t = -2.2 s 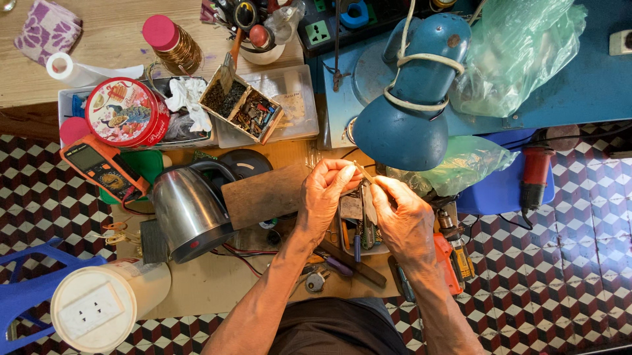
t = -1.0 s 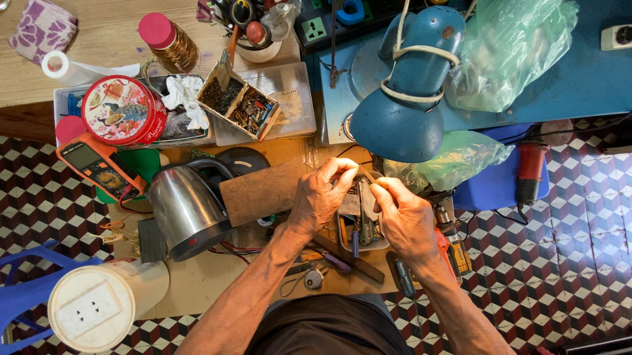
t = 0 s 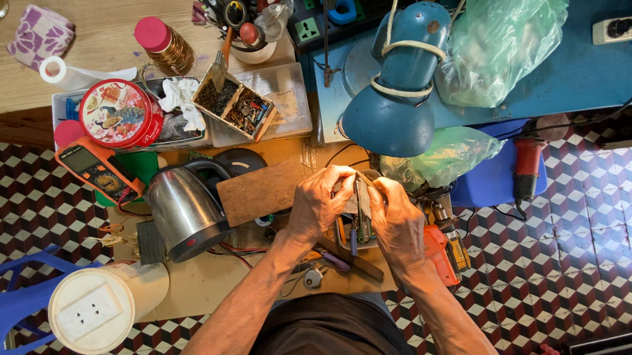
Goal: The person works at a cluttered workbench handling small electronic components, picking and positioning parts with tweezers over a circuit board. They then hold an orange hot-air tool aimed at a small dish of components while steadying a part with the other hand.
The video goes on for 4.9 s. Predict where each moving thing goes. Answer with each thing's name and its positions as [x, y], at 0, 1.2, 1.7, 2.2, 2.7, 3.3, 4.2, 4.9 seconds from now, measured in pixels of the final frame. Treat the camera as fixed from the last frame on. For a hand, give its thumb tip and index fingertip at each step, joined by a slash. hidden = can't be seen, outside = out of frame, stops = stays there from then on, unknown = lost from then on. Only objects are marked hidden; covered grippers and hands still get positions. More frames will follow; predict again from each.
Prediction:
thin flat metal file: [366, 180] [367, 188] [373, 195] [367, 191] [365, 191] [361, 189] [367, 198] [372, 171]
small white and metal switch component: [355, 175] [357, 182] [365, 187] [359, 186] stops
left hand: [352, 179]/[350, 173] [355, 188]/[356, 181] [358, 198]/[359, 185] [354, 194]/[355, 184] [357, 197]/[357, 186] [350, 201]/[356, 188] [351, 190]/[354, 187] [354, 188]/[357, 184]
right hand: [373, 191]/[377, 182] [370, 193]/[375, 196] [381, 195]/[374, 214] [368, 198]/[372, 201] [372, 197]/[372, 204] [366, 195]/[362, 203] [374, 183]/[361, 201] [366, 180]/[366, 194]

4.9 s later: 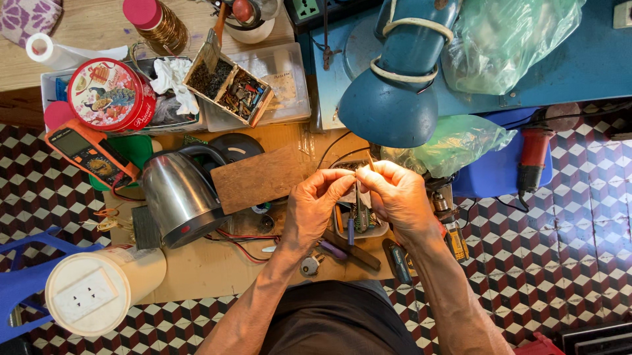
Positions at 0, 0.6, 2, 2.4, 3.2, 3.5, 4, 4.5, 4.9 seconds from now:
thin flat metal file: [370, 161] [366, 164] [353, 184] [346, 220] [342, 209] [334, 217] [330, 196] [341, 219] [336, 201]
small white and metal switch component: [355, 176] [347, 167] [348, 178] [339, 200] [337, 199] [331, 209] [325, 192] [337, 211] [333, 196]
left hand: [351, 179]/[355, 174] [333, 168]/[345, 163] [337, 174]/[346, 175] [331, 202]/[338, 201] [329, 199]/[332, 203] [319, 210]/[321, 212] [316, 190]/[321, 193] [324, 215]/[330, 213] [325, 196]/[331, 197]
right hand: [364, 170]/[364, 184] [368, 177]/[362, 161] [360, 196]/[354, 192] [355, 214]/[344, 232] [353, 211]/[345, 230] [342, 221]/[337, 247] [333, 201]/[340, 208] [350, 217]/[349, 247] [339, 208]/[340, 213]

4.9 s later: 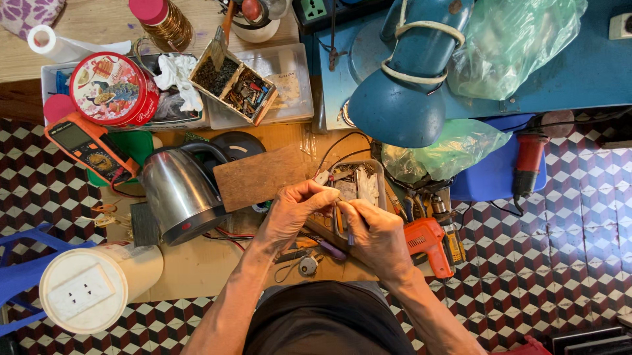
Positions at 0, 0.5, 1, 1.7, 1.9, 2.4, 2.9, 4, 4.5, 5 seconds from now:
thin flat metal file: [340, 201] [350, 197] [359, 200] [385, 187] [383, 188] [373, 184] [363, 184] [348, 190] [339, 192] [344, 211]
small white and metal switch component: [337, 196] [346, 194] [359, 192] [369, 181] [368, 180] [355, 173] [352, 175] [342, 179] [335, 182] [341, 202]
left hand: [329, 196]/[335, 197] [342, 193]/[345, 193] [351, 197]/[357, 189] [363, 187]/[364, 180] [361, 186]/[362, 178] [344, 177]/[350, 163] [337, 179]/[349, 170] [331, 181]/[339, 177] [324, 182]/[329, 183] [332, 201]/[336, 204]
right hand: [343, 208]/[344, 212] [353, 203]/[354, 212] [370, 200]/[363, 213] [396, 199]/[386, 187] [394, 198]/[384, 185] [380, 202]/[377, 183] [369, 198]/[366, 177] [354, 205]/[344, 203] [346, 205]/[339, 205] [350, 222]/[349, 226]

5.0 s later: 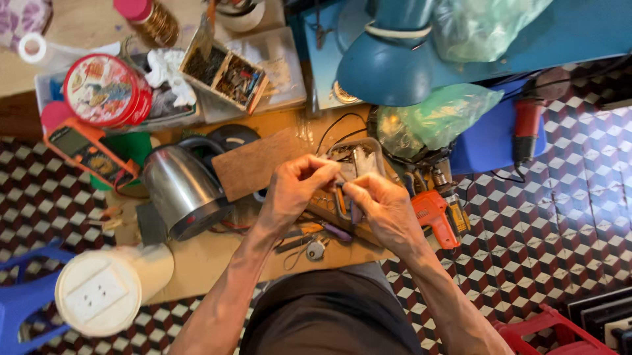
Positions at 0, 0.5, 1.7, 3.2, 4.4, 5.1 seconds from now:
thin flat metal file: [343, 179] [385, 268] [395, 277] [349, 175] [348, 159] [350, 163]
small white and metal switch component: [339, 171] [372, 224] [375, 240] [344, 162] [338, 149] [339, 152]
left hand: [330, 169]/[335, 173] [361, 223]/[364, 224] [367, 238]/[374, 233] [336, 163]/[344, 162] [330, 157]/[333, 141] [331, 158]/[334, 143]
right hand: [350, 188]/[350, 194] [391, 252]/[378, 279] [396, 290]/[403, 287] [359, 170]/[349, 192] [360, 168]/[353, 158] [360, 171]/[354, 161]

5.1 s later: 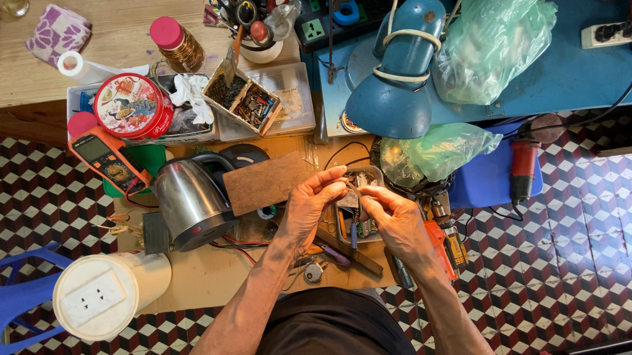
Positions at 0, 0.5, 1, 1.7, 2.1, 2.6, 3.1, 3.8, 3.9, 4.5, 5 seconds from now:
thin flat metal file: [357, 191] [361, 191] [360, 194] [365, 227] [349, 206] [349, 210] [344, 209] [353, 214] [356, 214] [365, 187] [382, 160]
small white and metal switch component: [347, 180] [349, 179] [351, 184] [358, 215] [345, 201] [345, 206] [340, 205] [350, 207] [354, 208] [361, 179] [360, 167]
left hand: [339, 186]/[343, 172] [339, 184]/[346, 173] [342, 187]/[349, 182] [346, 216]/[351, 212] [339, 200]/[342, 201] [339, 208]/[342, 206] [334, 206]/[338, 206] [343, 208]/[348, 205] [345, 211]/[351, 205] [355, 190]/[356, 164] [354, 175]/[355, 160]
right hand: [365, 200]/[360, 190] [363, 200]/[363, 186] [364, 204]/[367, 191] [377, 219]/[370, 240] [355, 213]/[358, 210] [355, 213]/[353, 229] [349, 215]/[355, 215] [361, 208]/[358, 229] [363, 208]/[362, 229] [371, 180]/[365, 195] [370, 165]/[368, 180]

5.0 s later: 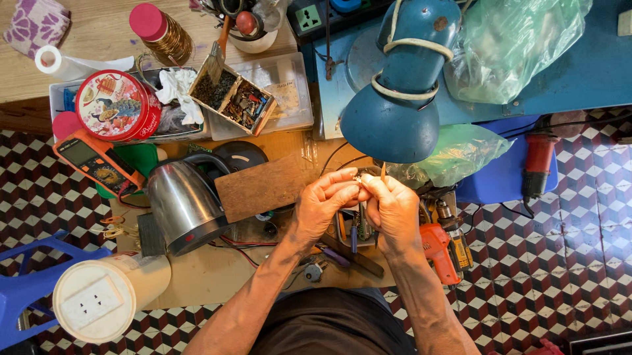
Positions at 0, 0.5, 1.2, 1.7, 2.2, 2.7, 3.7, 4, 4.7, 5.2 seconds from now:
small white and metal switch component: [358, 178] [361, 176] [357, 177] [354, 186] [355, 180] [353, 185] [322, 205] [327, 197] [344, 195] [351, 212]
left hand: [352, 187]/[354, 168] [355, 176]/[358, 163] [352, 176]/[357, 171] [349, 183]/[354, 178] [352, 183]/[354, 178] [349, 188]/[354, 182] [315, 201]/[319, 198] [320, 192]/[325, 191] [338, 196]/[342, 191] [346, 218]/[347, 211]
right hand: [369, 177]/[367, 194] [369, 174]/[365, 185] [371, 166]/[366, 178] [363, 170]/[358, 186] [363, 173]/[357, 184] [362, 180]/[356, 186] [346, 214]/[344, 190] [363, 195]/[360, 186] [359, 196]/[353, 188] [374, 187]/[375, 172]

